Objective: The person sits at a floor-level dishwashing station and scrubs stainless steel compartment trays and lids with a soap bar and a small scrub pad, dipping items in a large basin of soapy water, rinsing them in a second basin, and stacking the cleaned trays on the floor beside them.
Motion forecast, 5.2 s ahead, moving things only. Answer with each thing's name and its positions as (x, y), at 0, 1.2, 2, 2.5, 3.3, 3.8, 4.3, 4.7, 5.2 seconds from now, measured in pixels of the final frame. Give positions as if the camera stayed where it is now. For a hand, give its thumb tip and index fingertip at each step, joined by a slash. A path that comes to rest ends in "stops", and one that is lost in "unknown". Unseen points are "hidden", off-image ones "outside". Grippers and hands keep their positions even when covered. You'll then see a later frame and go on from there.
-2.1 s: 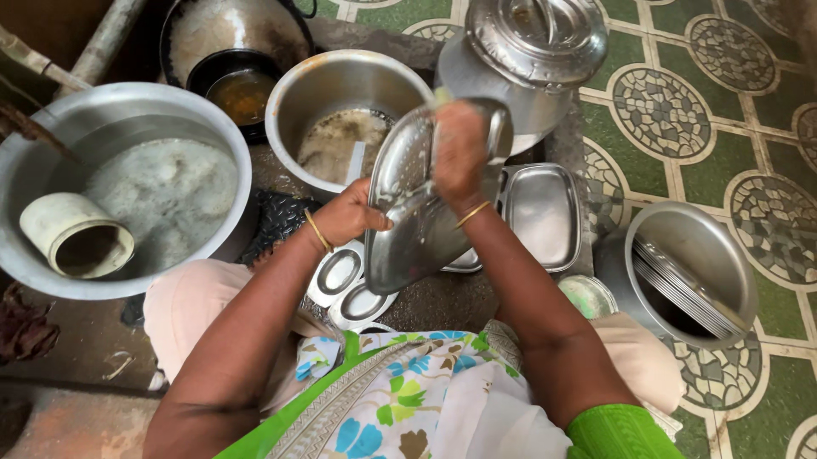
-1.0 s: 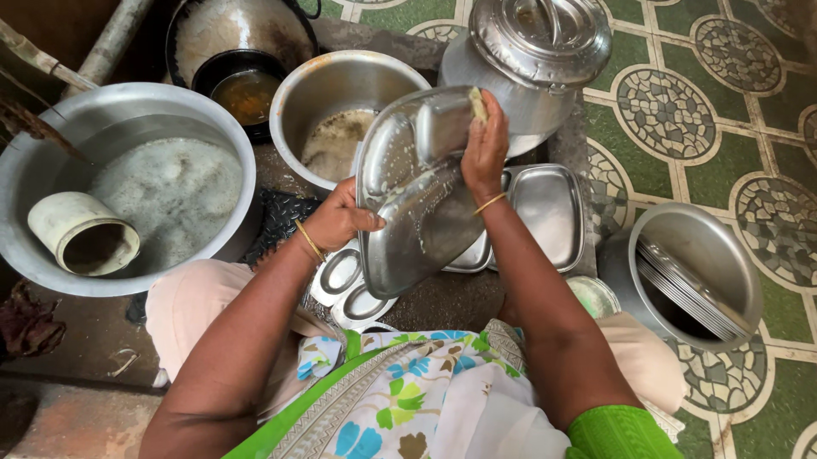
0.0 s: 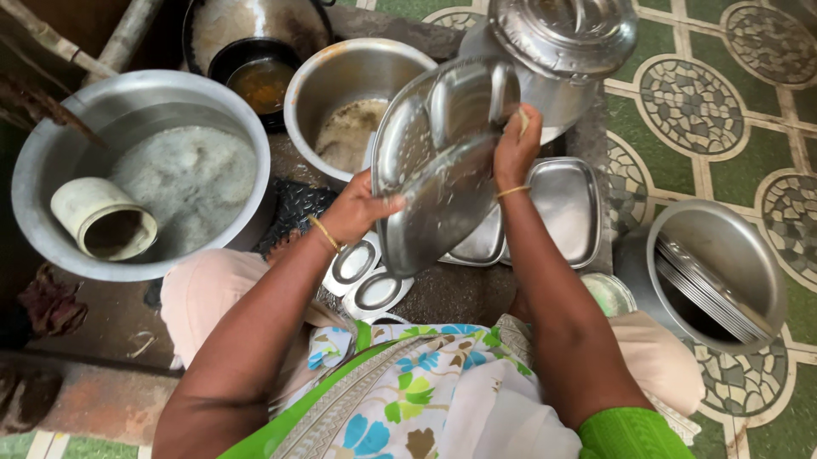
steel compartment tray: (443, 163) (396, 92) (424, 148) (371, 107) (426, 142) (427, 147) (441, 144) (464, 210) (406, 266)
pale yellow scrub pad: (522, 120) (370, 203) (492, 143) (434, 180) (509, 141) (469, 184) (439, 216) (504, 202) (476, 272)
left hand: (402, 204)/(409, 182) (275, 108)/(323, 93) (342, 155)/(353, 182) (280, 112)/(311, 96) (344, 150)/(372, 155) (352, 158)/(361, 181) (399, 186)/(406, 183) (414, 252)/(426, 236) (366, 296)/(386, 291)
right hand: (518, 105)/(522, 95) (379, 230)/(362, 217) (489, 142)/(491, 124) (434, 179)/(436, 164) (503, 140)/(508, 120) (511, 146)/(505, 141) (458, 183)/(436, 181) (514, 163)/(493, 169) (459, 263)/(458, 254)

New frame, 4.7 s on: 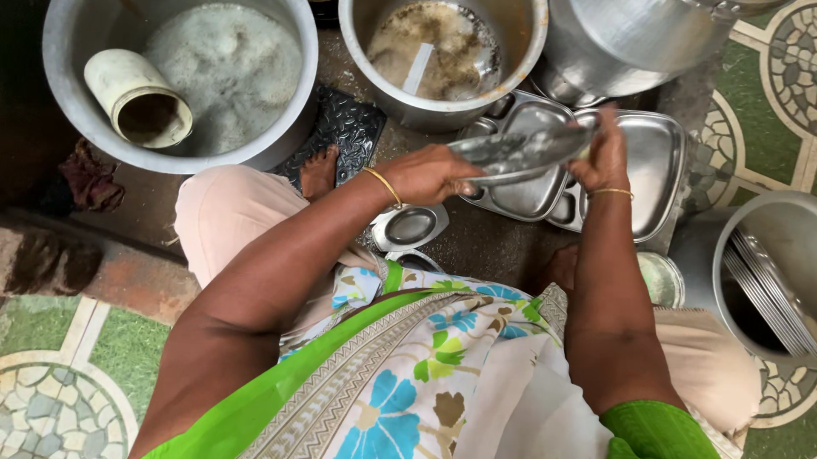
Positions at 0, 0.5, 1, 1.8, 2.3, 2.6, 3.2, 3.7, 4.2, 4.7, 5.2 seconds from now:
steel compartment tray: (526, 153) (446, 200) (429, 207) (429, 209) (416, 217) stops
steel compartment tray: (521, 166) (521, 166) (521, 166) (529, 149) (571, 162) (622, 184) (524, 174) (347, 4) outside outside (428, 9)
pale yellow scrub pad: (581, 153) (523, 223) (517, 233) hidden hidden (705, 153) (562, 154) (466, 155) (450, 103) (455, 116) (520, 19)
open steel pot: (440, 45) (440, 45) (440, 45) (440, 45) (440, 45) (440, 45) (440, 45) (440, 45) outside (474, 9) (459, 3)
left hand: (473, 192)/(489, 178) (405, 226)/(426, 225) (436, 204)/(453, 187) (437, 208)/(447, 196) (458, 193)/(470, 179) (466, 169)/(472, 126) (473, 164)/(472, 156) (293, 30)/(287, 17) outside/(210, 9) (275, 16)/(275, 29) (382, 74)/(380, 1)
right hand: (608, 107)/(578, 110) (507, 210)/(508, 200) (513, 206)/(511, 215) (541, 205)/(543, 218) (634, 189)/(640, 203) (690, 159)/(697, 156) (572, 124)/(580, 128) (466, 116)/(455, 131) (449, 69)/(446, 79) (454, 73)/(451, 84) (536, 38)/outside

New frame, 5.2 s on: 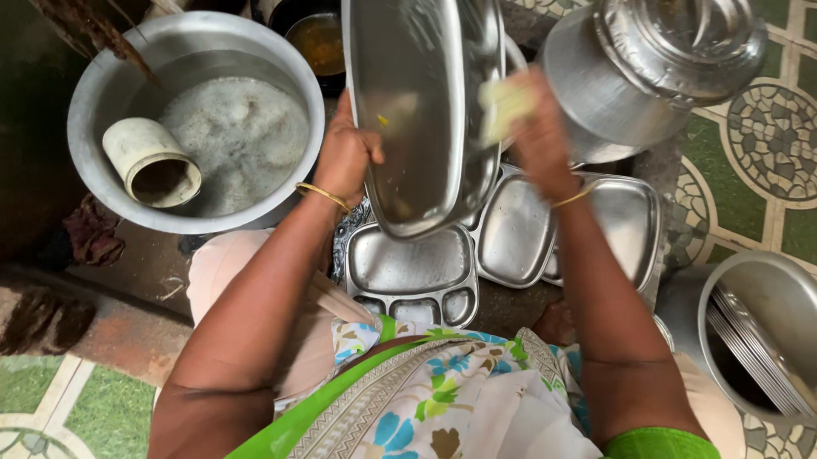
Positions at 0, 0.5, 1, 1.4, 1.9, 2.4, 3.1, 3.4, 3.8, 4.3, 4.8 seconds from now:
steel compartment tray: (421, 102) (501, 144) (483, 163) (472, 197) (493, 189) (494, 165) (492, 175) (482, 160) (480, 181) (487, 187) (491, 173)
pale yellow scrub pad: (503, 107) (506, 52) (566, 94) (543, 94) (513, 93) (496, 61) (516, 95) (508, 109) (564, 97) (433, 137) (564, 85)
open steel pot: (456, 89) (436, 93) stops
left hand: (379, 153)/(378, 91) (438, 194)/(456, 122) (436, 194)/(464, 134) (436, 190)/(461, 160) (437, 208)/(472, 137) (432, 194)/(449, 116) (431, 199)/(457, 120) (427, 196)/(453, 109) (414, 199)/(454, 126) (420, 174)/(444, 129) (423, 183)/(448, 117)
right hand: (518, 123)/(525, 84) (497, 77)/(520, 37) (540, 76)/(557, 74) (428, 178)/(452, 147) (552, 35)/(558, 35) (485, 82)/(494, 56) (514, 92)/(520, 83) (514, 101)/(513, 88) (539, 101)/(551, 82) (419, 143)/(431, 114) (547, 70)/(581, 52)

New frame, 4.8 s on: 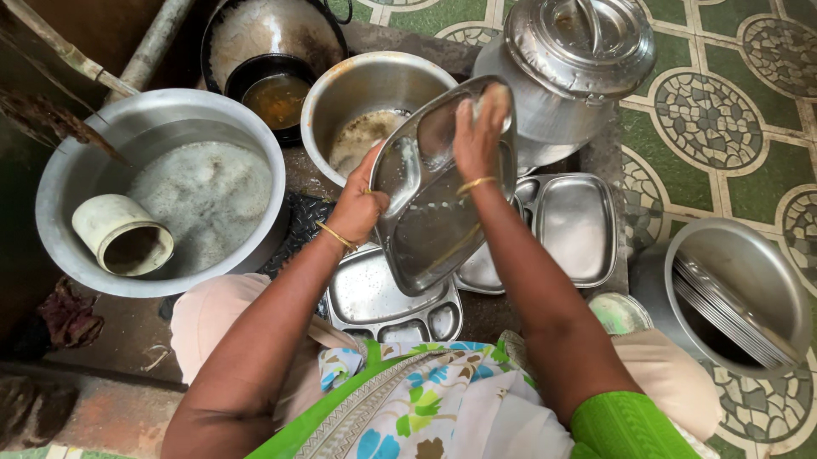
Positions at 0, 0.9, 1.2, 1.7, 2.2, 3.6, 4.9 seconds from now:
steel compartment tray: (443, 185) (411, 150) (419, 174) (397, 136) (416, 152) (432, 172) (418, 193)
pale yellow scrub pad: (493, 99) (353, 169) (496, 90) (447, 169) (432, 134) (405, 100) (464, 118)
left hand: (384, 205)/(396, 143) (354, 183)/(354, 123) (348, 202)/(361, 135) (338, 180)/(331, 108) (350, 181)/(353, 122) (372, 167)/(372, 121) (389, 190)/(388, 140)
right hand: (475, 89)/(500, 70) (359, 197)/(355, 174) (482, 103)/(485, 91) (431, 179)/(442, 151) (415, 160)/(430, 126) (393, 118)/(398, 97) (456, 110)/(471, 95)

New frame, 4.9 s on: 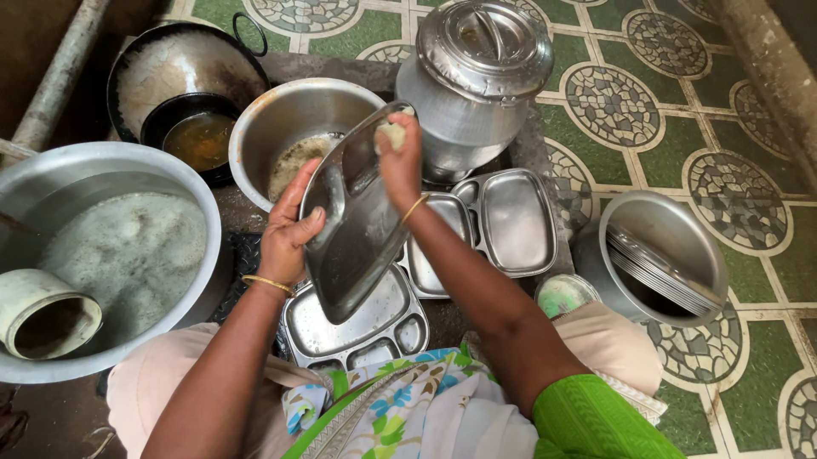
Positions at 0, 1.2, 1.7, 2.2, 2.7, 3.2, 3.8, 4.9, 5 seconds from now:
steel compartment tray: (357, 214) (374, 206) (356, 210) (369, 217) (362, 218) (339, 187) (312, 188) (404, 207) (406, 212)
pale yellow scrub pad: (392, 134) (361, 179) (433, 126) (436, 144) (393, 135) (299, 215) (407, 203) (367, 216) (414, 175)
left hand: (327, 216)/(318, 166) (294, 194)/(307, 149) (289, 209)/(304, 158) (310, 202)/(317, 156) (319, 206)/(318, 160) (287, 186)/(269, 149) (180, 159)/(179, 141) (377, 242)/(375, 196) (377, 254)/(375, 203)
right hand: (383, 127)/(394, 111) (350, 207)/(355, 176) (416, 126)/(441, 98) (447, 103)/(441, 125) (385, 128)/(389, 106) (296, 223)/(296, 194) (393, 212)/(400, 205) (371, 217)/(375, 185) (415, 177)/(429, 147)

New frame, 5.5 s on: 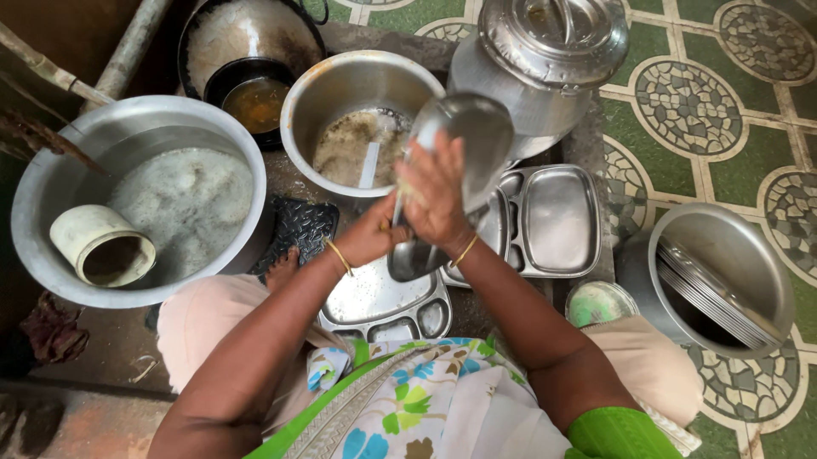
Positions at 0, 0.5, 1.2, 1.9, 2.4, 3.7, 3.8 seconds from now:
steel compartment tray: (449, 179) (445, 191) (394, 129) (364, 108) (348, 104) (410, 155) (410, 163)
pale yellow scrub pad: (408, 189) (410, 171) (361, 180) (386, 215) (389, 201) (517, 122) (514, 122)
left hand: (413, 233)/(418, 183) (407, 230)/(414, 186) (342, 149)/(356, 144) (291, 132)/(310, 121) (261, 126)/(289, 126) (352, 158)/(326, 133) (363, 161)/(348, 149)
right hand: (414, 196)/(408, 163) (405, 177)/(399, 153) (368, 192)/(367, 171) (382, 221)/(382, 212) (394, 215)/(381, 197) (501, 135)/(504, 111) (498, 136)/(498, 115)

